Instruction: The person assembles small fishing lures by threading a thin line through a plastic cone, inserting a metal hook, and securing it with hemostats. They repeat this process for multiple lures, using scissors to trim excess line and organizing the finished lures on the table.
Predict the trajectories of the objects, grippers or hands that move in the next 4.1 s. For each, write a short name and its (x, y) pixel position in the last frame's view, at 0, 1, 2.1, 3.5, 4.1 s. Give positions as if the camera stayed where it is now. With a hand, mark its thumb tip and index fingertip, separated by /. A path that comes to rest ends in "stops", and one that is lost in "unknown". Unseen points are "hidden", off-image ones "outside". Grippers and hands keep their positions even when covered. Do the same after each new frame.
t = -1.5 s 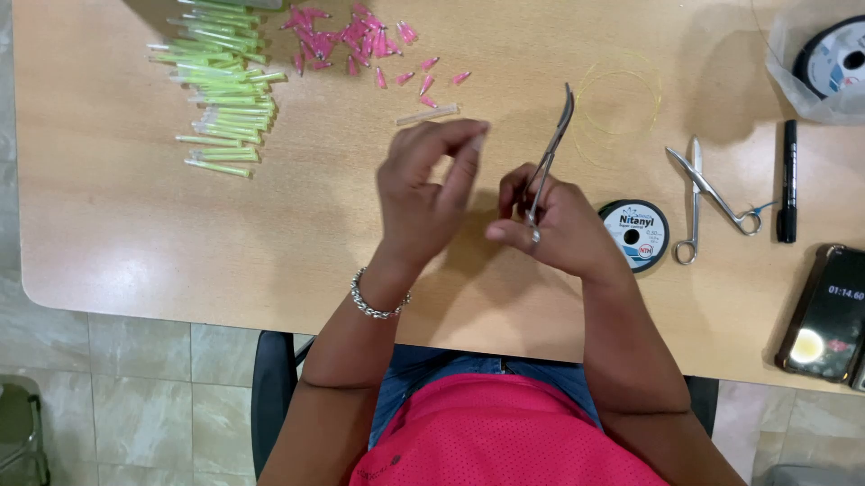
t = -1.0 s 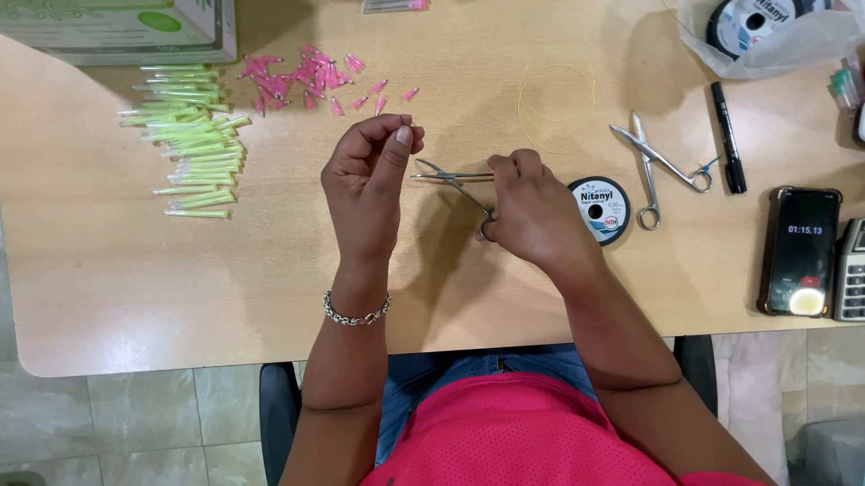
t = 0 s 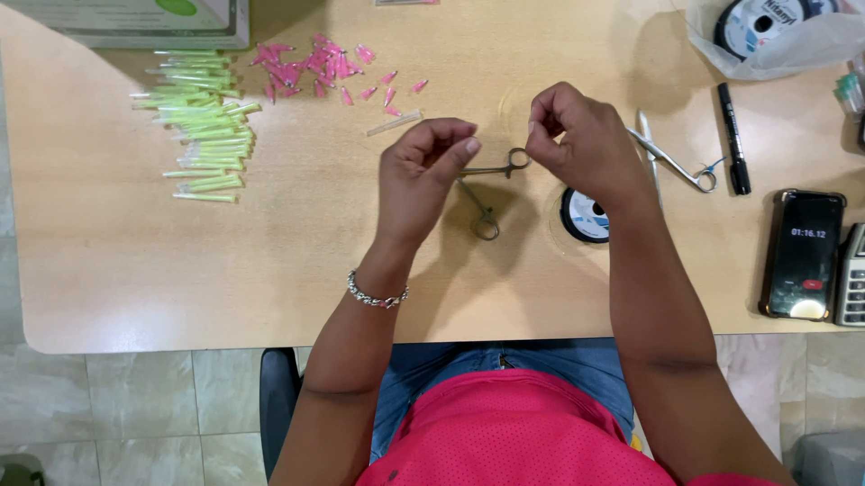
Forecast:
thin yellow line: (514, 108) (508, 143) (509, 133) (528, 128) (528, 116)
thin metal needle: (474, 136) (477, 145) (478, 146) (447, 139) (464, 143)
left hand: (476, 143)/(473, 132) (476, 139)/(478, 143) (479, 146)/(481, 143) (442, 121)/(446, 116) (461, 132)/(465, 120)
right hand: (537, 134)/(538, 126) (515, 141)/(531, 140) (527, 149)/(535, 140) (556, 143)/(564, 142) (527, 155)/(534, 151)

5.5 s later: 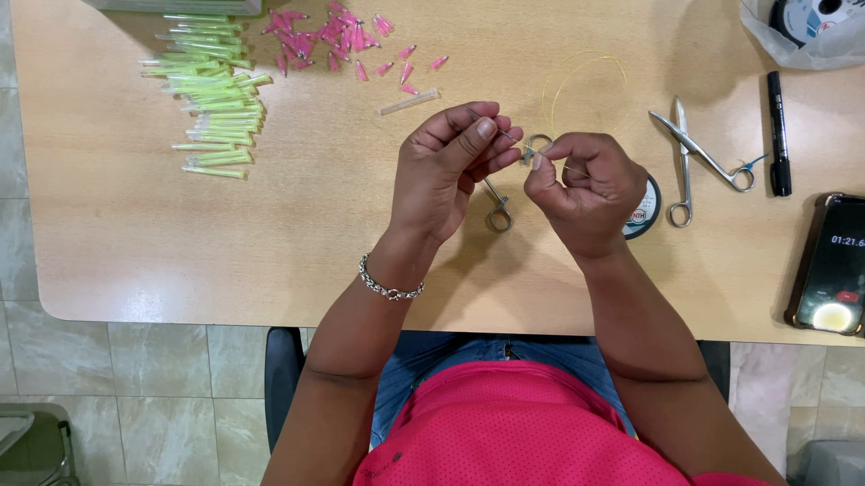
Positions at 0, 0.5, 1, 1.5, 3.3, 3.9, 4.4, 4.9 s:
thin yellow line: (574, 92) (577, 90) (571, 87) (554, 89) (518, 263) (499, 256) (551, 147) (550, 149)
thin metal needle: (497, 132) (498, 133) (499, 132) (474, 123) (534, 191) stops
left hand: (491, 123)/(494, 107) (492, 125)/(496, 109) (492, 126)/(496, 108) (470, 113)/(472, 95) (537, 194)/(548, 181) stops
right hand: (542, 145)/(552, 145) (537, 145)/(547, 146) (516, 141)/(523, 130) (523, 144)/(535, 143) outside/(837, 2) (646, 55)/(649, 67) (555, 131)/(554, 130) (556, 134)/(556, 140)

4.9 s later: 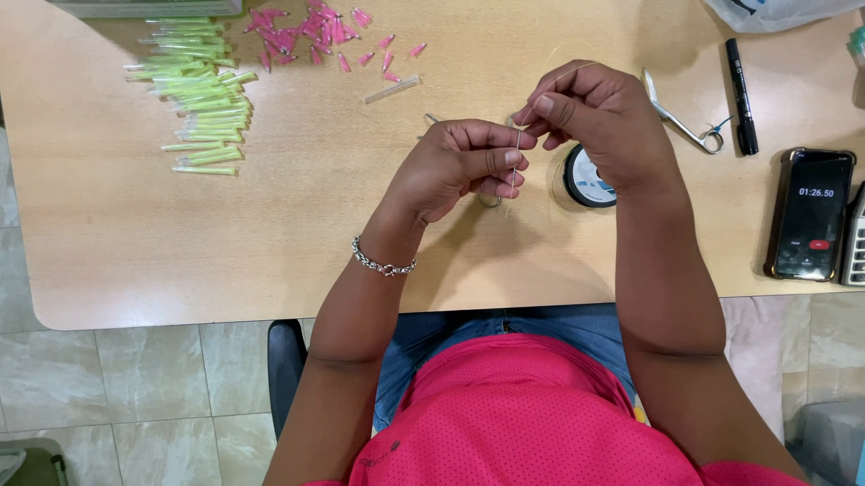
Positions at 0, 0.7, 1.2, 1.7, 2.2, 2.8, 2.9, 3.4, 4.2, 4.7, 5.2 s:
steel scissors: (676, 121) (676, 121) (676, 121) (676, 121) (679, 121) (687, 134) (680, 137) (626, 162) (577, 113) (679, 94) (670, 71)
thin yellow line: (530, 115) (553, 90) (520, 106) (419, 59) (423, 15) (426, 12) (424, 13) (412, 17) (417, 26) (449, 32) (469, 40)
thin metal needle: (516, 158) (517, 159) (510, 151) (391, 64) (462, 84) (486, 95) (486, 95) (480, 96) (483, 97) (504, 115) (502, 118)
black Nitanyl line spool: (592, 175) (592, 175) (592, 175) (592, 175) (592, 175) (592, 175) (592, 175) (592, 175) (592, 175) (630, 162) (631, 156)
left hand: (518, 160)/(530, 144) (519, 162)/(532, 145) (512, 151)/(522, 136) (390, 62)/(389, 40) (461, 86)/(460, 74) (481, 98)/(484, 88) (482, 98)/(484, 86) (473, 93)/(475, 92) (478, 95)/(482, 88) (503, 118)/(512, 99) (502, 118)/(512, 103)
right hand: (534, 99)/(535, 106) (530, 108)/(536, 108) (534, 101)/(525, 100) (599, 158)/(589, 126) (690, 171)/(699, 130) (703, 181)/(708, 167) (703, 182)/(708, 160) (580, 212)/(584, 197) (531, 178)/(552, 173) (667, 167)/(720, 114) (580, 85)/(581, 85)

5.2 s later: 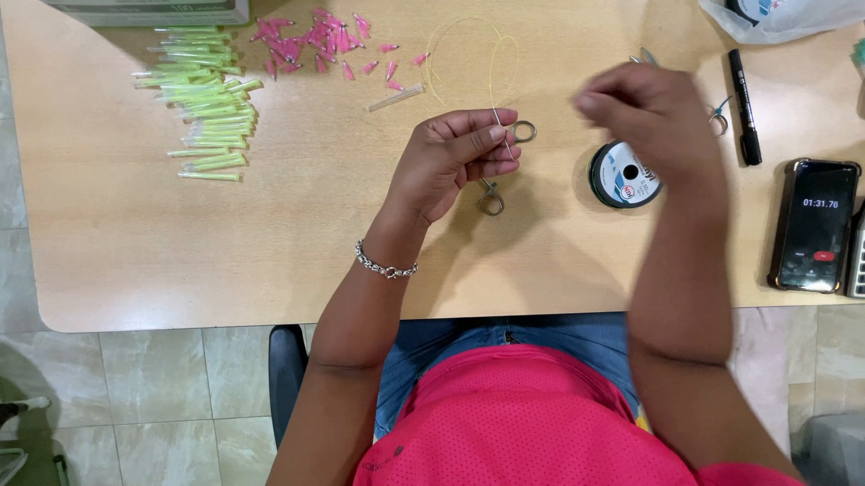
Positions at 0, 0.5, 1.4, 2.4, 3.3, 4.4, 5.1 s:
curved steel hemostat: (489, 185) (489, 185) (489, 185) (489, 185) (489, 185) (487, 125) (464, 84)
thin yellow line: (470, 57) (473, 58) (489, 55) (497, 51) (492, 56) (457, 41) (467, 36)
thin metal needle: (503, 132) (502, 136) (506, 139) (508, 139) (498, 129) (431, 92) (442, 89)
left hand: (502, 133)/(513, 118) (505, 140)/(511, 133) (509, 144)/(513, 136) (510, 145)/(515, 138) (500, 141)/(506, 126) (432, 95)/(433, 76) (443, 97)/(447, 83)
right hand: (580, 100)/(581, 100) (503, 103)/(496, 111) (505, 106)/(504, 111) (511, 98)/(509, 109) (513, 106)/(500, 102) (496, 182)/(503, 163) (525, 171)/(475, 187)

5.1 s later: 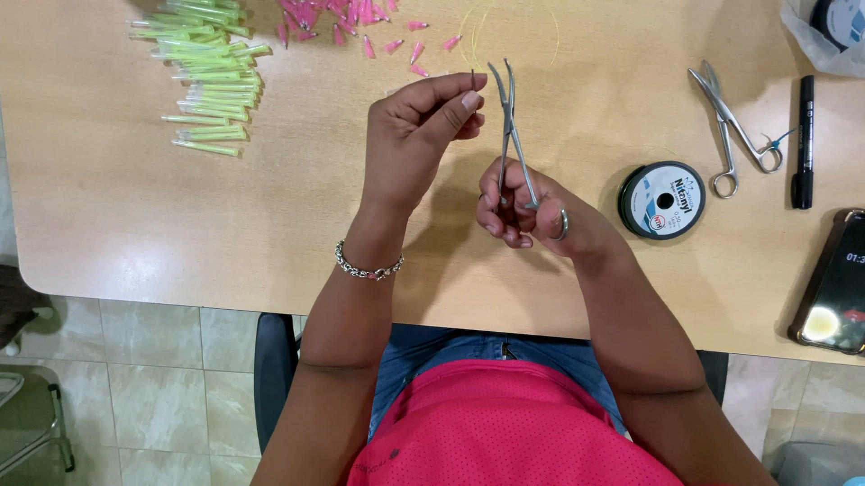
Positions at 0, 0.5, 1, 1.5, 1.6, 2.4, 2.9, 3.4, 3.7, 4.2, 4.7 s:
thin yellow line: (511, 30) (503, 41) (500, 46) stops
thin metal needle: (473, 88) (494, 113) (491, 118) (492, 119) (492, 118) (492, 121) stops
left hand: (473, 99)/(480, 81) (492, 124)/(498, 108) (490, 127)/(497, 115) (489, 129)/(496, 114) stops
right hand: (558, 208)/(495, 205) (559, 202)/(500, 215) (546, 200)/(506, 218) (551, 204)/(514, 221) (549, 203)/(515, 221) (557, 200)/(519, 222) (542, 208)/(525, 225) stops

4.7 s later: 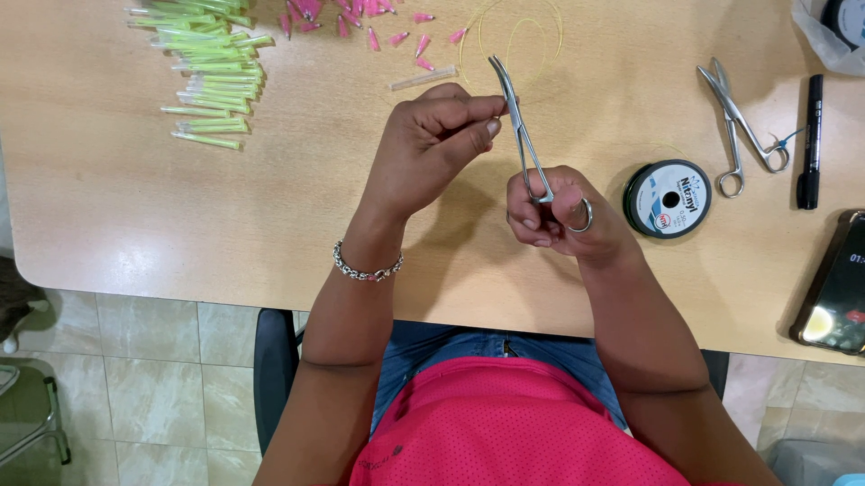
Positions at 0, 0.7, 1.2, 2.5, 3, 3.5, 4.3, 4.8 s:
curved steel hemostat: (518, 126) (522, 126) (520, 126) (530, 124) (527, 123) (521, 124) (522, 125) (541, 116)
thin yellow line: (511, 38) (513, 38) (511, 36) (500, 28) stops
right hand: (570, 207)/(536, 223) (587, 194)/(530, 225) (571, 209)/(538, 225) (607, 196)/(517, 222) (599, 193)/(522, 222) (569, 200)/(529, 219) (568, 199)/(538, 221) (604, 180)/(524, 215)

